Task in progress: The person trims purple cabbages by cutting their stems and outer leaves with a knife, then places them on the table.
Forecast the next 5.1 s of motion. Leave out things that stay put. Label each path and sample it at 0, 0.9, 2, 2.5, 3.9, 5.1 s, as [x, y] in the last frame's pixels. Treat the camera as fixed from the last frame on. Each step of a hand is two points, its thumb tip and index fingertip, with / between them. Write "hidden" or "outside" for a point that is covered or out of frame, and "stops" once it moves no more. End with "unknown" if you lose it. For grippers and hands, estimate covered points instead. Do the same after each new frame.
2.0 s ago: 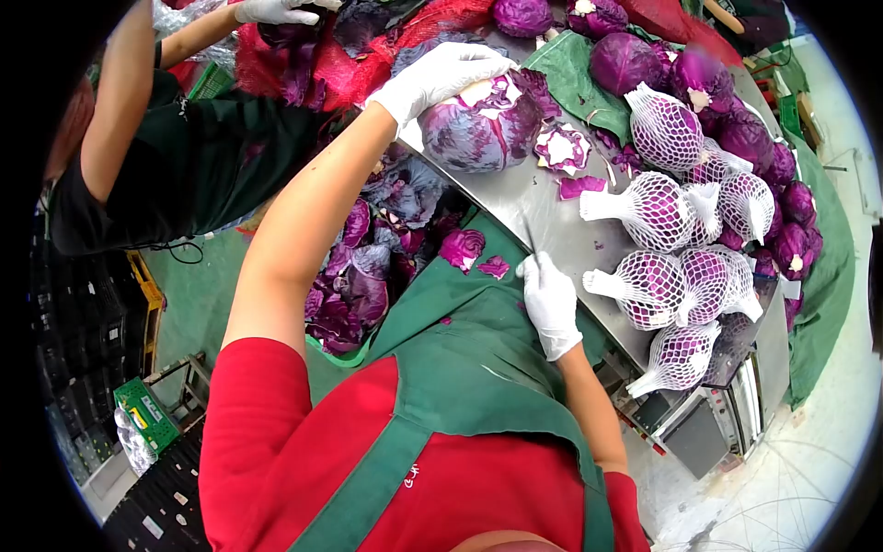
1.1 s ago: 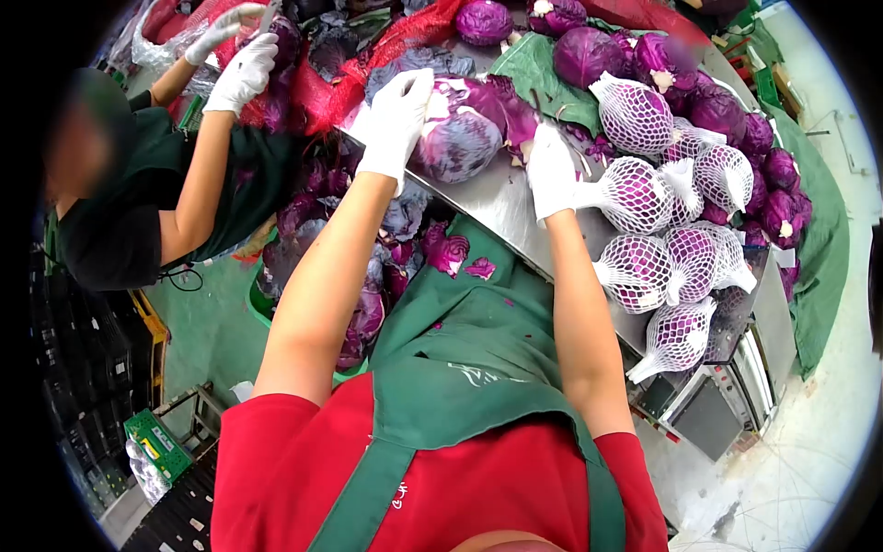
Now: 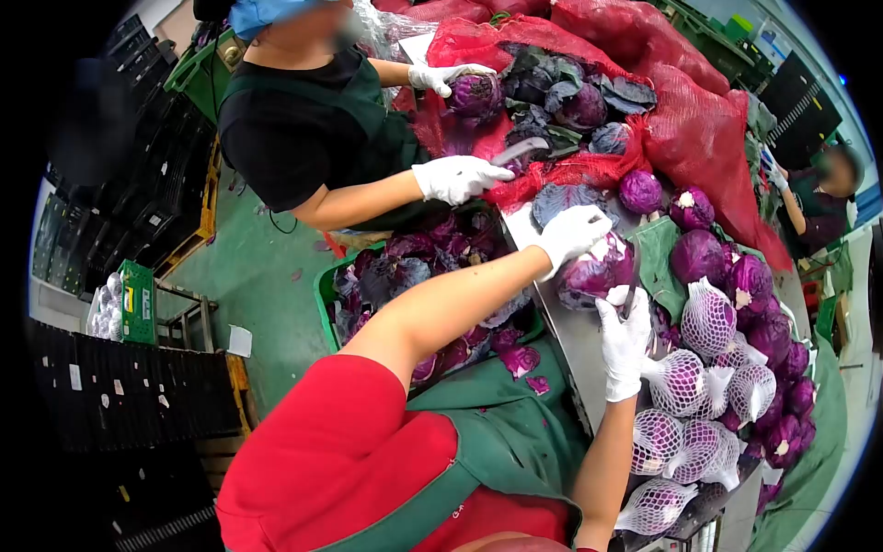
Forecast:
large purple cabbage: [596, 270] [593, 250] [588, 279] [585, 271] [592, 276] [590, 287]
knife with wooden handle: hidden [629, 278] [620, 304] [594, 323] [619, 289] [656, 271]
left hand: [609, 224]/[602, 228] [616, 224]/[611, 208] [584, 245]/[577, 234] [608, 229]/[606, 231] [613, 250]/[606, 228] [594, 269]/[594, 238]
right hand: [598, 300]/[613, 298] [599, 287]/[631, 263] [628, 300]/[616, 297] [585, 343]/[579, 341] [609, 296]/[634, 278] [663, 268]/[660, 277]

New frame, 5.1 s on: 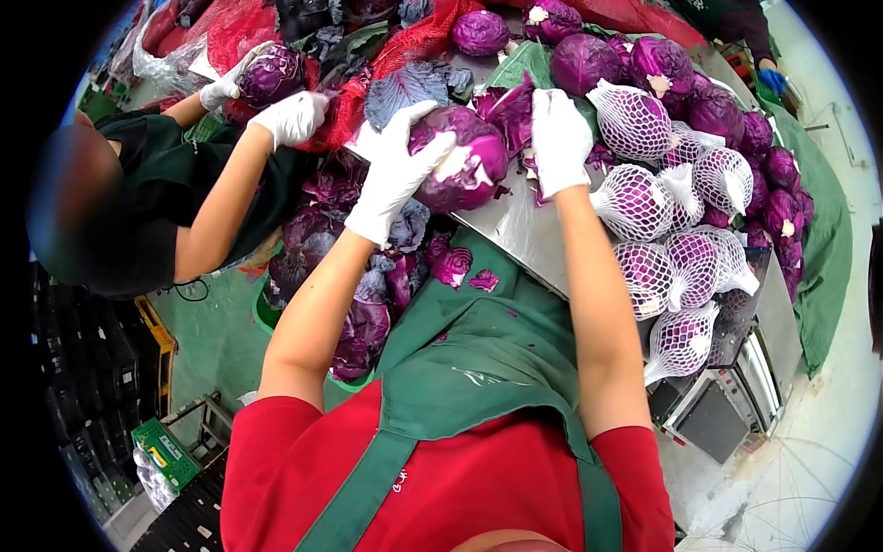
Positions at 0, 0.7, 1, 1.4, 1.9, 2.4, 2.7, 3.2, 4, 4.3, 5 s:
large purple cabbage: [458, 159] [447, 154] [452, 152] [450, 150] [442, 126] [442, 144] [438, 123] [438, 133] [440, 121] [441, 124] [435, 114]
knife with wooden handle: [533, 99] [503, 156] [496, 142] [504, 152] [542, 142] [492, 128] [526, 143] [471, 105] [495, 118] [492, 106] [528, 149]
left hand: [448, 139]/[432, 107] [420, 129]/[399, 117] [440, 117]/[433, 98] [446, 108]/[440, 95] [400, 89]/[408, 97] [472, 114]/[474, 95] [419, 81]/[412, 78] [438, 85]/[442, 80] [436, 80]/[430, 66] [434, 81]/[422, 72] [407, 74]/[407, 82]
right hand: [537, 92]/[544, 103] [473, 177]/[492, 139] [470, 177]/[489, 140] [479, 181]/[500, 178] [503, 176]/[528, 127] [464, 178]/[488, 155] [490, 178]/[508, 141] [456, 145]/[466, 111] [472, 146]/[480, 102] [471, 143]/[488, 97] [511, 183]/[518, 163]

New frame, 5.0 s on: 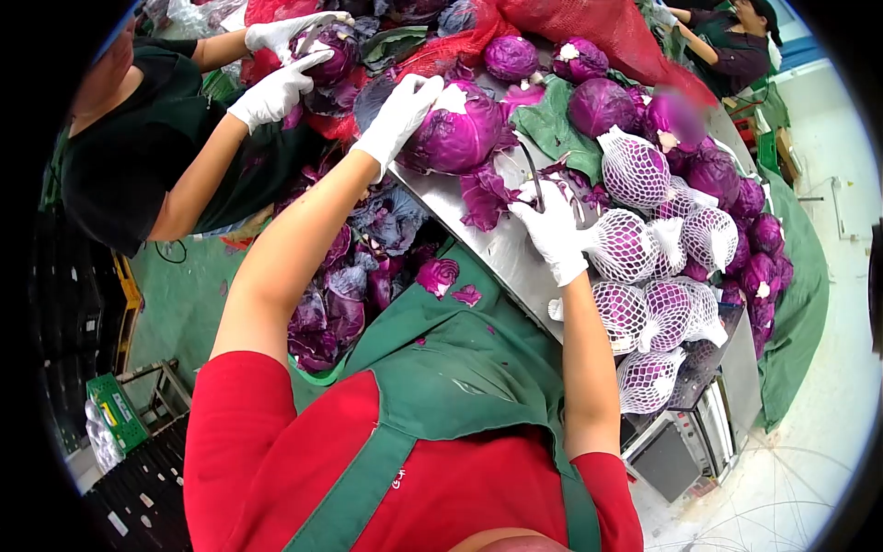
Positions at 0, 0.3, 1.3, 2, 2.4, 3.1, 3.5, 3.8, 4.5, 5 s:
large purple cabbage: [454, 127] [462, 145] [476, 171] [470, 183] [473, 182] [497, 178] [499, 183] [503, 189] [508, 201] [513, 198]
knife with wooden handle: [535, 179] [526, 137] [520, 131] [500, 147] [500, 149] [553, 143] [577, 141] [523, 138] [558, 127] [551, 152]
left hand: [438, 83]/[434, 91] [441, 113]/[439, 96] [466, 160]/[480, 141] [486, 223]/[478, 168] [485, 211]/[471, 168] [508, 229]/[520, 197] [509, 236]/[520, 200] [509, 244]/[528, 218] [502, 260]/[526, 251] [505, 255]/[529, 238]
right hand: [512, 207]/[523, 190] [511, 149]/[518, 131] [505, 134]/[520, 118] [487, 157]/[494, 145] [481, 170]/[488, 145] [530, 174]/[533, 129] [558, 136]/[563, 137] [508, 158]/[527, 134] [530, 146]/[543, 136] [557, 169]/[568, 171]

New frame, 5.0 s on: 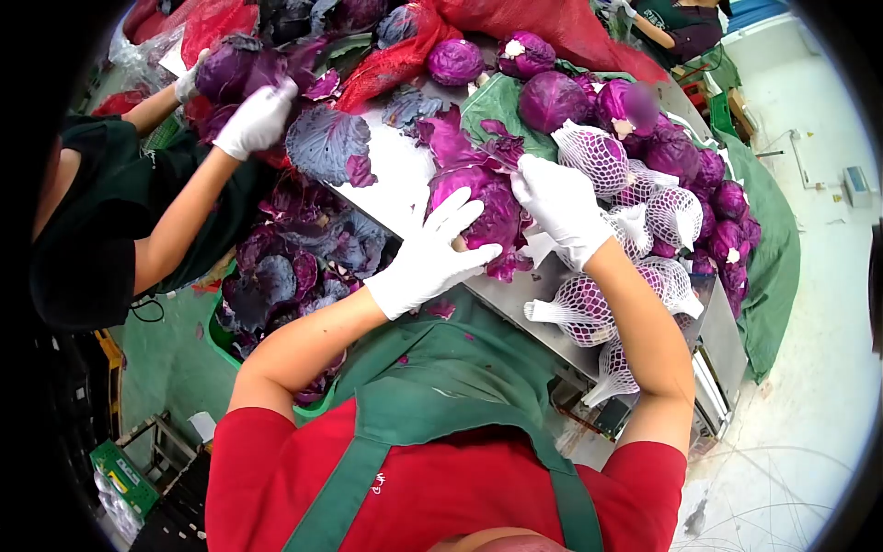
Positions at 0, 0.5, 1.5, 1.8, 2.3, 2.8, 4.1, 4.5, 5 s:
large purple cabbage: [475, 214] [467, 215] [490, 232] [490, 238] [496, 241] [487, 235] [469, 229] [469, 227] [449, 224]
knife with wooden handle: [508, 161] [494, 144] [510, 182] [521, 194] [495, 186] [570, 155] hidden hidden hidden
left hand: [474, 271]/[497, 252] [487, 264]/[466, 209] [496, 288]/[517, 242] [494, 294]/[524, 261] [492, 293]/[530, 264] [467, 289]/[492, 249] [508, 255]/[477, 178] [509, 254]/[505, 189] [462, 235]/[422, 174]
right hand: [516, 179]/[527, 178] [486, 175]/[489, 162] [507, 204]/[503, 170] [522, 218]/[519, 194] [498, 197]/[503, 193] [566, 173]/[573, 170] [497, 203]/[503, 179] [527, 189]/[538, 194] [549, 189]/[561, 180]

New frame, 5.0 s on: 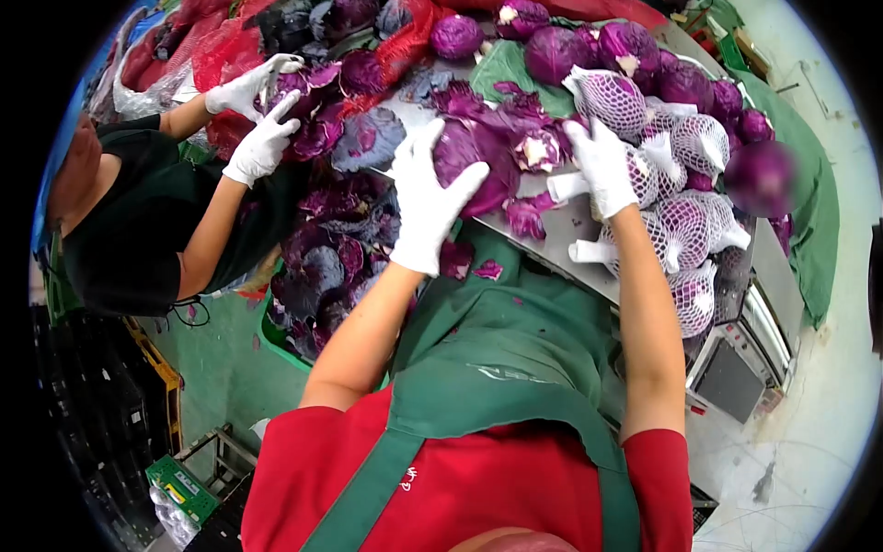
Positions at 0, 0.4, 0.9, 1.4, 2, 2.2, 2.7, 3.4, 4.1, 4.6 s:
large purple cabbage: [472, 167] [474, 159] [475, 163] [474, 153] [481, 159] [471, 167] [468, 174] [385, 165] [358, 173] [682, 76]
knife with wooden handle: hidden hidden hidden hidden hidden [514, 90] [491, 151] [529, 127] [477, 174] [582, 253]
left hand: [487, 175]/[438, 126] [495, 180]/[467, 117] [501, 183]/[466, 121] [504, 186]/[482, 123] [511, 194]/[483, 125] [493, 200]/[468, 127] [477, 214]/[431, 136] [332, 162]/[380, 145] [326, 191]/[405, 165] [666, 30]/[665, 54]
right hand: [565, 126]/[577, 119] [486, 170]/[513, 120] [521, 149]/[517, 136] [492, 124]/[503, 73] [511, 115]/[515, 116] [515, 109]/[520, 111] [492, 156]/[487, 124] [512, 140]/[526, 105] [459, 173]/[460, 152] [577, 258]/[543, 253]

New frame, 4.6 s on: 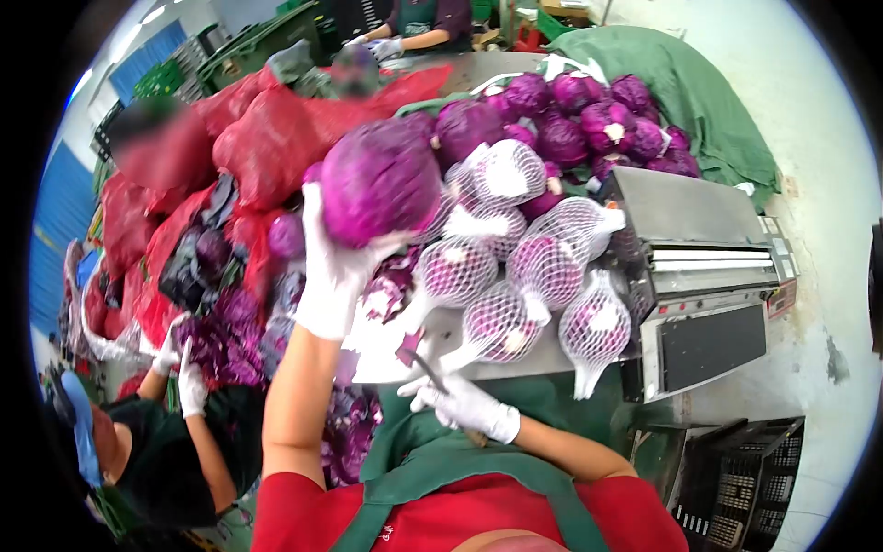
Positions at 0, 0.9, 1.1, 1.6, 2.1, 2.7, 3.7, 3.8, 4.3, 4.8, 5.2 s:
knife with wooden handle: [430, 375] [476, 367] [452, 369] [359, 274] [321, 314] [352, 326] [345, 320] [333, 326] [357, 310] [355, 281] [340, 311]
small cabbage with gray-blue leaves: [238, 247] [238, 247] [238, 247] [238, 247] [238, 247] [233, 247] [278, 309] [311, 325] [344, 350] [339, 348] [326, 360]
cut cabbage stem end: [385, 294] [385, 294] [385, 294] [379, 301] [343, 348] hidden hidden hidden hidden hidden hidden
purple cabbage leaf scraps: [343, 280] [343, 280] [343, 280] [368, 276] [340, 315] hidden hidden hidden hidden hidden hidden
left hand: [314, 181]/[366, 168] [439, 224]/[427, 189] [366, 314]/[349, 286] [298, 343]/[290, 336] [319, 334]/[311, 316] [226, 248]/[221, 244] [240, 329]/[248, 314] [267, 344]/[270, 331] [331, 348]/[311, 327] [324, 346]/[305, 328] [327, 373]/[292, 353]
right hand: [418, 388]/[404, 392] [458, 369]/[441, 378] [438, 404]/[426, 397] [351, 303]/[361, 276] [316, 336]/[310, 302] [337, 338]/[331, 330] [327, 336]/[322, 331] [325, 330]/[323, 331] [341, 334]/[341, 315] [333, 293]/[343, 291] [332, 320]/[328, 296]

